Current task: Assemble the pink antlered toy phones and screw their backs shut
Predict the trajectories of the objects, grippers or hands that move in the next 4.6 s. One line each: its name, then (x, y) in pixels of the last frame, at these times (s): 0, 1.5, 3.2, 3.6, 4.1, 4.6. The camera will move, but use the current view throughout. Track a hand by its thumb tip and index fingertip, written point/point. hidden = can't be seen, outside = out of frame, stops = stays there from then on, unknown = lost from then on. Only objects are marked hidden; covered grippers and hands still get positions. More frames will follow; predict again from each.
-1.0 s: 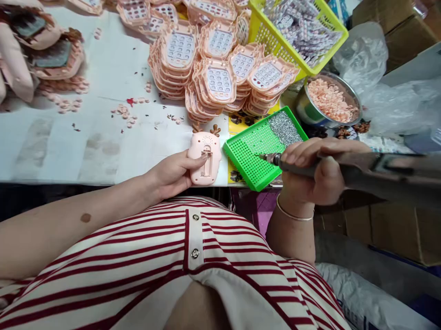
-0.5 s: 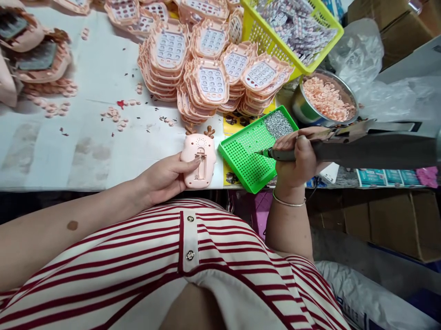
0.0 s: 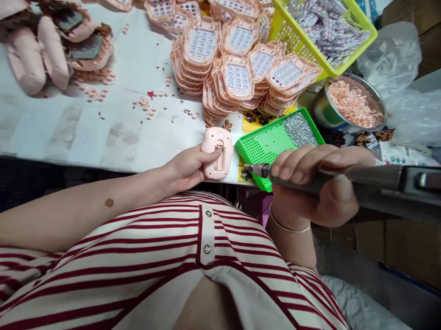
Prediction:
pink antlered toy phone with back cover: (216, 152) (168, 165) hidden hidden hidden hidden
pink antlered phone shell with green circuit board: hidden hidden outside (120, 151) (137, 140) (119, 126)
pink keypad front shell: (237, 79) (237, 79) (237, 79) (237, 79) (244, 78) (179, 122)
left hand: (222, 153)/(227, 146) (161, 178)/(182, 149) outside (62, 100)/(158, 136) (110, 121)/(166, 122) (71, 100)/(148, 111)
right hand: (351, 174)/(324, 170) (195, 207)/(210, 162) (134, 121)/(146, 106) (142, 142)/(149, 136) (256, 80)/(253, 88) (183, 123)/(187, 119)

